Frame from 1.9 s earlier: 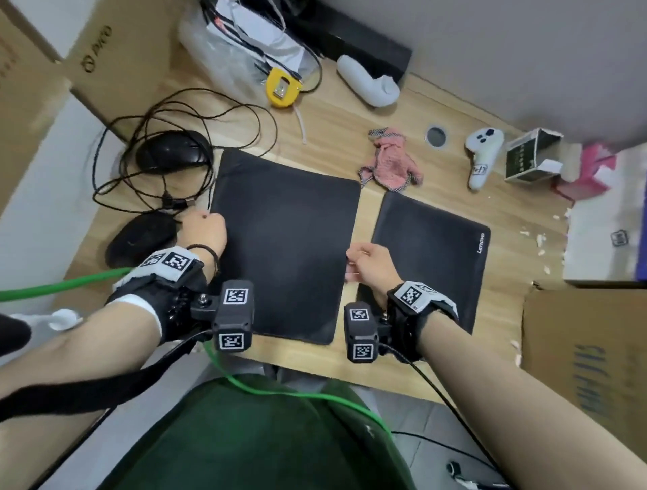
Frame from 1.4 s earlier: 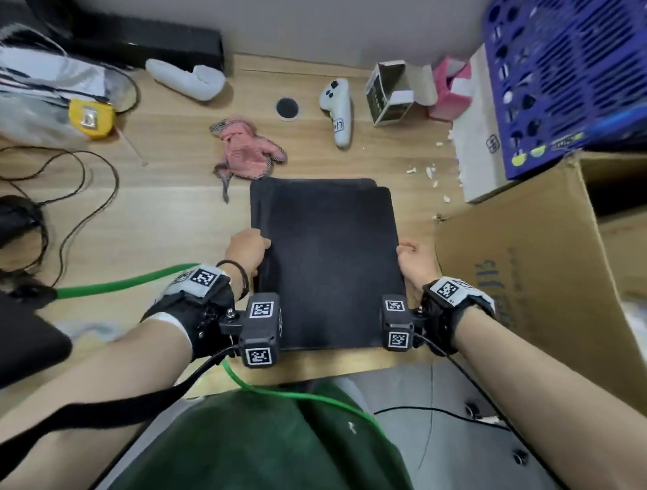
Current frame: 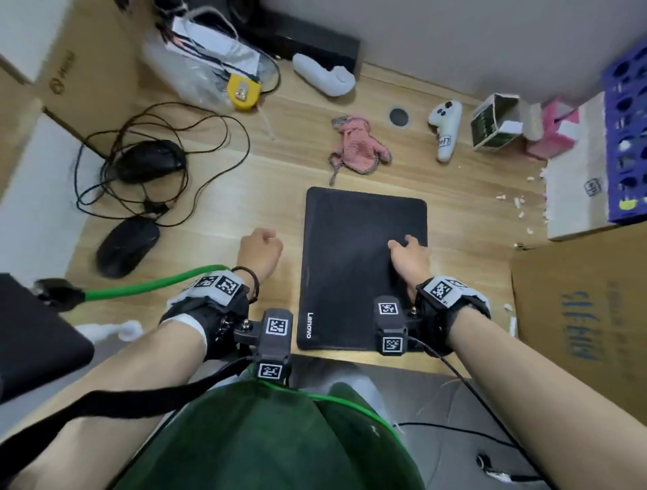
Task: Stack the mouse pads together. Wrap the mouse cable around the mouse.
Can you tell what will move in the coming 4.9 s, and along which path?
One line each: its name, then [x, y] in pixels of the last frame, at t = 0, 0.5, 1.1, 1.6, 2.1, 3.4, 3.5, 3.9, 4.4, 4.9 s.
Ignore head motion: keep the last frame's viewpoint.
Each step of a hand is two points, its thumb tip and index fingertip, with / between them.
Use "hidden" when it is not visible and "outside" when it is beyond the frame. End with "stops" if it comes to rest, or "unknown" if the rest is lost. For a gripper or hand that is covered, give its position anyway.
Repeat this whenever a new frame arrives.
black wired mouse: [127, 245] [137, 236] [242, 208] [295, 173] [314, 172] [275, 184] [259, 193] [243, 227] [245, 194] [260, 165]
left hand: [277, 242]/[277, 235] [133, 255]/[121, 240] [251, 237]/[226, 192] [299, 209]/[281, 156] [321, 195]/[314, 147] [245, 162]/[259, 176] [244, 171]/[252, 178] [255, 210]/[255, 207] [231, 167]/[231, 174] [231, 148]/[247, 155]
right hand: [388, 243]/[397, 242] [229, 247]/[257, 248] [288, 194]/[287, 153] [287, 212]/[282, 226] [312, 225]/[316, 247] [279, 217]/[278, 242] [255, 217]/[259, 243] [237, 189]/[271, 222] [254, 219]/[256, 241] [277, 197]/[281, 232]

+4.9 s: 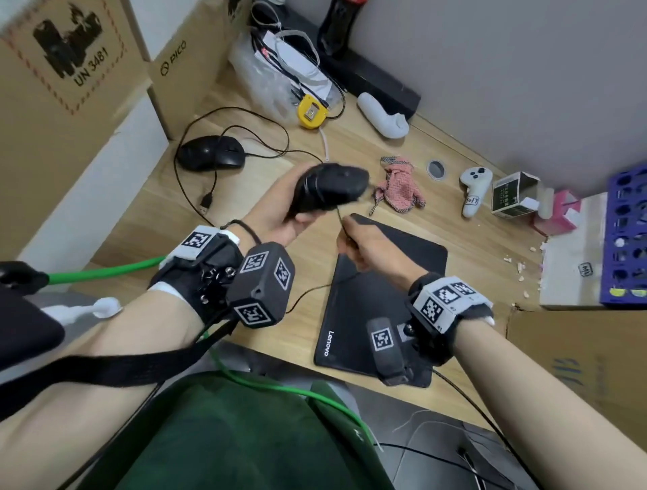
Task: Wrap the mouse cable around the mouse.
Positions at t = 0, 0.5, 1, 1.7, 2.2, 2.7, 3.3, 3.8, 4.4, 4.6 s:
black wired mouse: [331, 188] [332, 259] [318, 251] [314, 273] [356, 230] [420, 267] [448, 280] [448, 281] hidden hidden
left hand: [318, 169]/[333, 180] [347, 225]/[343, 234] [335, 226]/[327, 230] [330, 243]/[326, 249] [340, 208]/[355, 220] [414, 257]/[399, 250] [434, 291]/[413, 273] [428, 286]/[409, 272] [308, 181]/[304, 166] [253, 167]/[244, 142]
right hand: [341, 221]/[339, 253] [347, 200]/[352, 229] [337, 194]/[338, 228] [333, 212]/[342, 239] [361, 246]/[355, 257] [415, 270]/[406, 269] [437, 293]/[435, 280] [464, 249]/[489, 271] [357, 226]/[369, 223] [315, 207]/[320, 202]

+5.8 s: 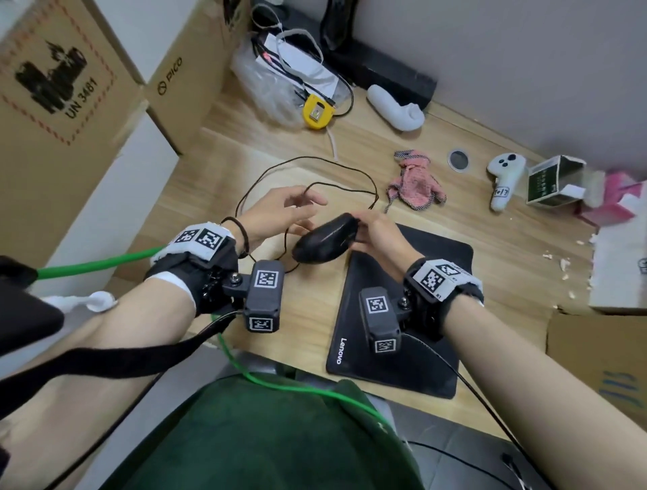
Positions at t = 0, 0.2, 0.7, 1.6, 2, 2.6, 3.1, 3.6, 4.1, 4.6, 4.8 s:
black wired mouse: [326, 239] [322, 261] [352, 259] [332, 211] [308, 216] [328, 258] [337, 269] [317, 215] [322, 260] [327, 211] [307, 223]
left hand: [316, 211]/[325, 205] [309, 205]/[326, 201] [360, 254]/[360, 254] [329, 220]/[337, 220] [311, 233]/[309, 209] [310, 251]/[328, 235] [320, 249]/[333, 248] [299, 207]/[300, 200] [315, 250]/[324, 234] [303, 206]/[310, 198] [301, 216]/[302, 202]
right hand: [353, 220]/[337, 215] [348, 236]/[334, 239] [384, 229]/[369, 221] [321, 247]/[326, 265] [336, 246]/[338, 263] [329, 236]/[321, 250] [336, 267]/[324, 274] [324, 261]/[315, 278] [334, 226]/[332, 244] [333, 248]/[327, 261] [323, 258]/[324, 267]

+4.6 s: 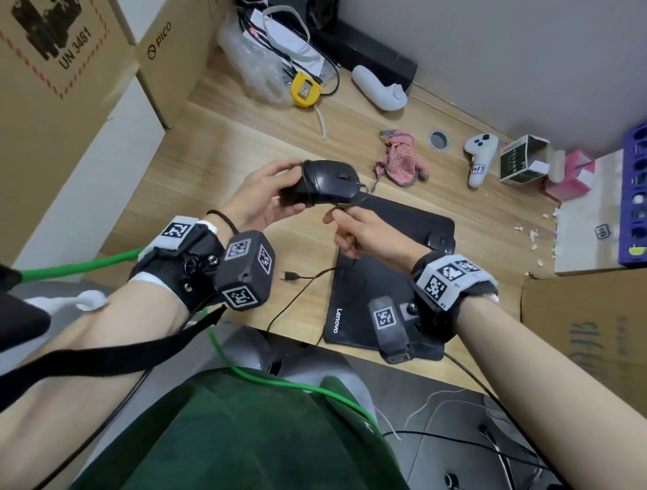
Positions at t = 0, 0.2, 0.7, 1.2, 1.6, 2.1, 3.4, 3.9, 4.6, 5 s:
black wired mouse: [321, 182] [303, 194] [334, 218] [299, 187] [322, 241] [325, 160] [306, 125] [288, 162] [267, 196] [275, 204]
left hand: [301, 172]/[308, 165] [298, 185]/[298, 172] [317, 197]/[335, 195] [292, 183]/[291, 172] [320, 227]/[335, 218] [297, 161]/[309, 147] [287, 135]/[286, 120] [276, 160]/[274, 149] [292, 220]/[292, 211] [324, 253]/[323, 241]
right hand: [331, 214]/[325, 228] [322, 223]/[322, 234] [336, 196]/[345, 214] [345, 210]/[339, 226] [341, 212]/[337, 219] [354, 229]/[337, 234] [334, 215]/[335, 235] [354, 248]/[342, 243] [322, 236]/[313, 232] [325, 228]/[316, 229]

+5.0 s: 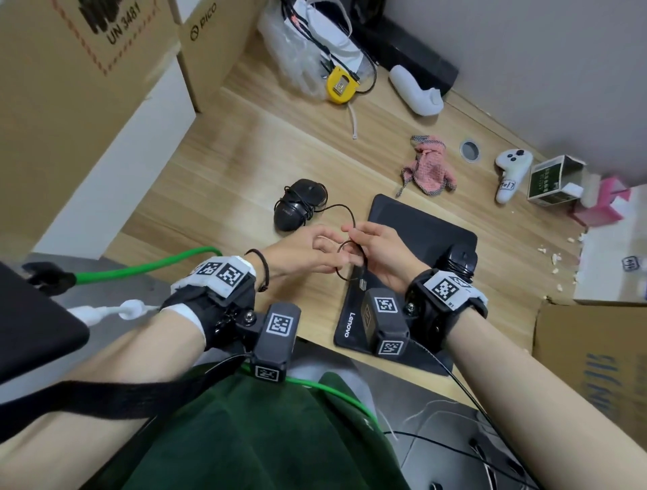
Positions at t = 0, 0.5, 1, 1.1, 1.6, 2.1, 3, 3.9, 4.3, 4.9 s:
black wired mouse: [300, 205] [300, 205] [300, 205] [300, 205] [324, 210] [331, 209] [315, 220] [316, 256] [325, 245] [329, 230]
left hand: [348, 258]/[347, 244] [343, 273]/[349, 243] [322, 254]/[320, 252] [326, 269]/[326, 262] [315, 218]/[295, 191] [327, 228]/[313, 202] [315, 238]/[298, 214] [325, 274]/[313, 205] [330, 265]/[309, 213] [332, 234]/[328, 209]
right hand: [349, 231]/[341, 231] [357, 232]/[354, 234] [365, 232]/[361, 235] [369, 233]/[365, 236] [383, 246]/[384, 228] [342, 228]/[343, 218] [329, 211]/[337, 203] [317, 236]/[309, 221] [324, 242]/[316, 228] [338, 217]/[323, 213]

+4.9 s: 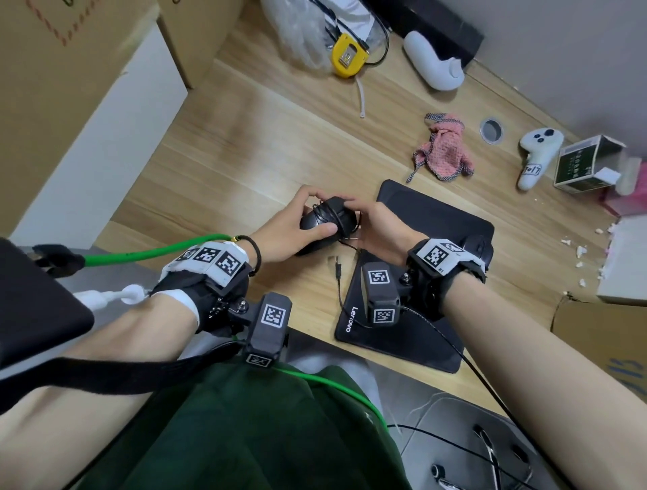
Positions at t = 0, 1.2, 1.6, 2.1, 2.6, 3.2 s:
black wired mouse: [327, 223] [342, 239] [329, 193] [342, 246] [353, 214] [435, 254]
left hand: [333, 225]/[329, 197] [344, 239]/[362, 216] [338, 189]/[334, 167] [340, 241]/[355, 223] [362, 206]/[350, 189] [435, 250]/[419, 231]
right hand: [341, 206]/[324, 201] [349, 203]/[358, 211] [344, 216]/[338, 232] [355, 195]/[373, 206] [370, 239]/[360, 255] [444, 282]/[434, 272]

